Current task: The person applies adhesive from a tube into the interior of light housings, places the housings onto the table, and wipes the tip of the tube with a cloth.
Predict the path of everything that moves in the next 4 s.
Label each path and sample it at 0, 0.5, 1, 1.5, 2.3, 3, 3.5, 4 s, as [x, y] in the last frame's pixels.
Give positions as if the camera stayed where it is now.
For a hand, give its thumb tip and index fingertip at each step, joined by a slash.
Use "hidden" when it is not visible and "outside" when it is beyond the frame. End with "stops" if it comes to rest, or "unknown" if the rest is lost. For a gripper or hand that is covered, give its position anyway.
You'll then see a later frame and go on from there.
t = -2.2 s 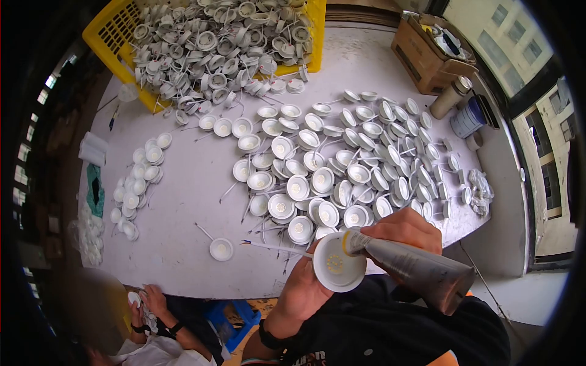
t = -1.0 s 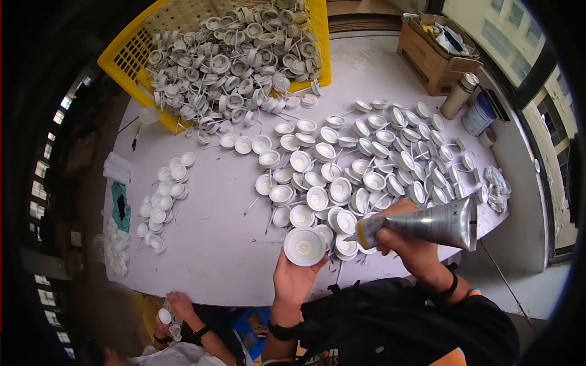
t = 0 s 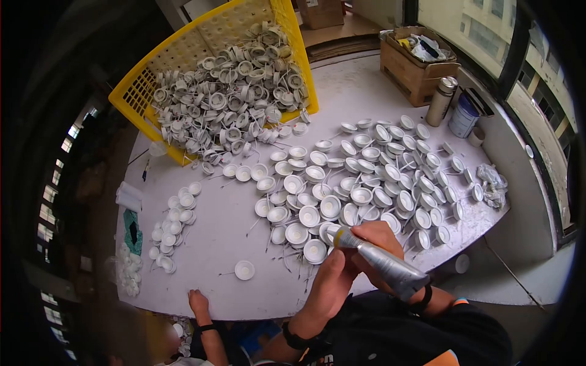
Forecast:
silver adhesive tube: [380, 262] [310, 273] [309, 277] [304, 275] [302, 272] [284, 281] [283, 277] [333, 249]
left hand: [337, 256]/[358, 237] [278, 261]/[305, 246] [281, 266]/[305, 253] [276, 261]/[298, 249] [276, 262]/[296, 251] [257, 275]/[274, 260] [254, 273]/[270, 257] [300, 243]/[318, 232]

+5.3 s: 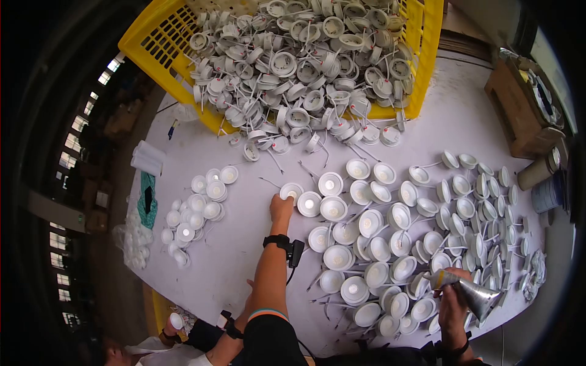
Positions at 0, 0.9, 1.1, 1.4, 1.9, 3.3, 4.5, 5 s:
silver adhesive tube: [469, 292] outside hidden hidden hidden outside [472, 354] [477, 320]
white round light housing: [291, 192] outside outside outside outside outside [264, 296] [264, 296]
left hand: [289, 197]/[282, 198] outside/[401, 354] outside/[413, 365] outside outside outside/[403, 364] [255, 278]/[244, 278] [305, 216]/[301, 226]
right hand: [446, 287]/[450, 273] outside outside outside outside outside [447, 358]/[450, 344] [450, 321]/[454, 312]

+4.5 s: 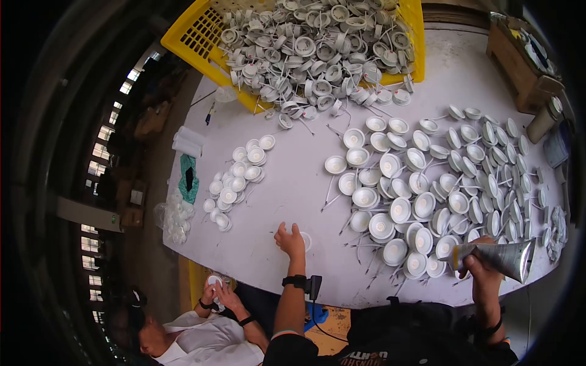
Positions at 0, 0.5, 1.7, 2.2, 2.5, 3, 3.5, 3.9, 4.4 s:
silver adhesive tube: [494, 257] [492, 227] [500, 323] [494, 324] [493, 323] [490, 326] [490, 332] [491, 313] [497, 306]
white round light housing: [335, 165] [335, 163] [436, 310] [438, 313] [438, 314] [438, 311] [430, 306] [428, 298] [419, 294]
left hand: [292, 224]/[282, 227] [335, 167]/[332, 178] [411, 302]/[443, 286] [411, 304]/[443, 291] [412, 305]/[444, 291] [411, 302]/[444, 288] [403, 303]/[431, 280] [403, 295]/[431, 276] [394, 285]/[423, 269]
right hand: [469, 257]/[470, 249] [466, 226]/[468, 221] [465, 314]/[474, 302] [460, 312]/[468, 301] [460, 312]/[467, 300] [460, 313]/[469, 297] [471, 328]/[475, 310] [454, 323]/[456, 311] [465, 308]/[467, 297]

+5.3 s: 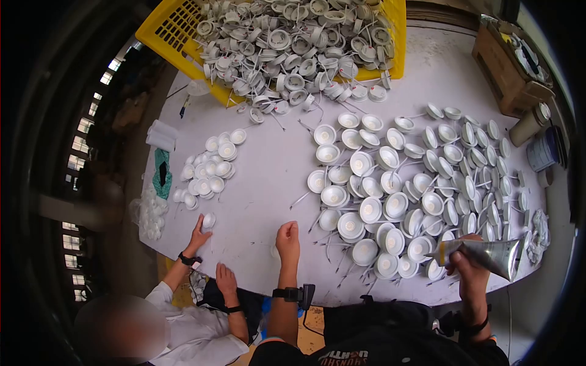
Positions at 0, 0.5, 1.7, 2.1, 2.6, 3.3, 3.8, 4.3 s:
silver adhesive tube: [481, 255] [480, 229] [485, 269] [488, 314] [473, 339] [467, 337] [463, 343] [466, 351]
white round light housing: [305, 263] [282, 251] stops
white round light housing: [328, 154] [329, 152] [278, 202] [355, 292] [399, 319] [407, 323] [407, 321] [399, 313]
left hand: [290, 224]/[285, 222] [326, 156]/[315, 163] [281, 207]/[283, 202] [350, 296]/[366, 273] [375, 318]/[403, 290] [381, 327]/[412, 295] [382, 326]/[410, 295] [375, 322]/[400, 286]
right hand: [455, 254]/[457, 246] [453, 227]/[454, 223] [459, 269]/[462, 257] [461, 314]/[468, 297] [434, 331]/[441, 324] [433, 328]/[439, 321] [436, 330]/[440, 315] [441, 346]/[445, 333]

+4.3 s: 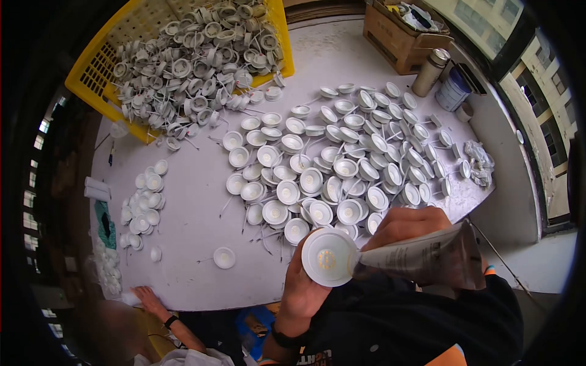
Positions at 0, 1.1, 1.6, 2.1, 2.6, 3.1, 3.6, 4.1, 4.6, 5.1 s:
silver adhesive tube: [421, 259] [414, 220] [401, 212] [388, 185] [399, 184] [416, 206] [421, 225] [411, 236] [401, 243] [397, 246]
white round light housing: [330, 257] [227, 297] [212, 268] stops
white round light housing: [252, 191] [252, 191] [252, 191] [252, 191] [245, 196] [251, 239] [293, 277] [318, 259] [326, 261] [326, 263]
left hand: [303, 268]/[321, 233] [216, 305]/[220, 289] [205, 276]/[210, 278] [244, 195]/[245, 204] [240, 200]/[242, 204] [245, 237]/[233, 228] [284, 270]/[294, 252] [291, 255]/[318, 231] [298, 267]/[327, 244] [299, 268]/[328, 240]
right hand: [387, 266]/[376, 247] [377, 231]/[379, 218] [369, 223]/[371, 208] [356, 196]/[358, 188] [368, 193]/[370, 185] [384, 218]/[382, 206] [385, 242]/[380, 228] [366, 247]/[364, 234] [354, 249]/[350, 236] [349, 250]/[346, 235]

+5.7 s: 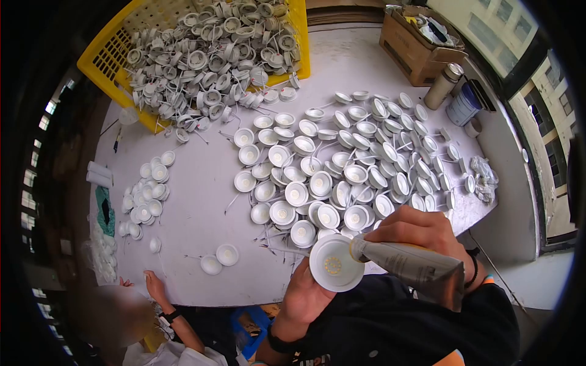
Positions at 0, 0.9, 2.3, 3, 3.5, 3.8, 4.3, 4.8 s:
silver adhesive tube: [409, 264] [410, 242] [398, 199] [403, 189] [426, 225] [429, 234] [415, 242] [410, 245]
white round light housing: [336, 263] [328, 263] [215, 257] stops
white round light housing: [244, 181] [244, 181] [244, 181] [236, 193] [288, 249] [323, 257] [339, 260] hidden
left hand: [305, 268]/[331, 241] [299, 262]/[322, 235] [244, 204]/[247, 205] [232, 193]/[235, 194] [288, 252]/[294, 230] [291, 251]/[320, 228] [308, 262]/[333, 237] unknown
right hand: [387, 264]/[375, 238] [365, 256]/[363, 244] [366, 209]/[367, 200] [372, 198]/[374, 190] [385, 239]/[385, 225] [382, 254]/[386, 233] [366, 246]/[364, 234] [363, 247]/[362, 234]

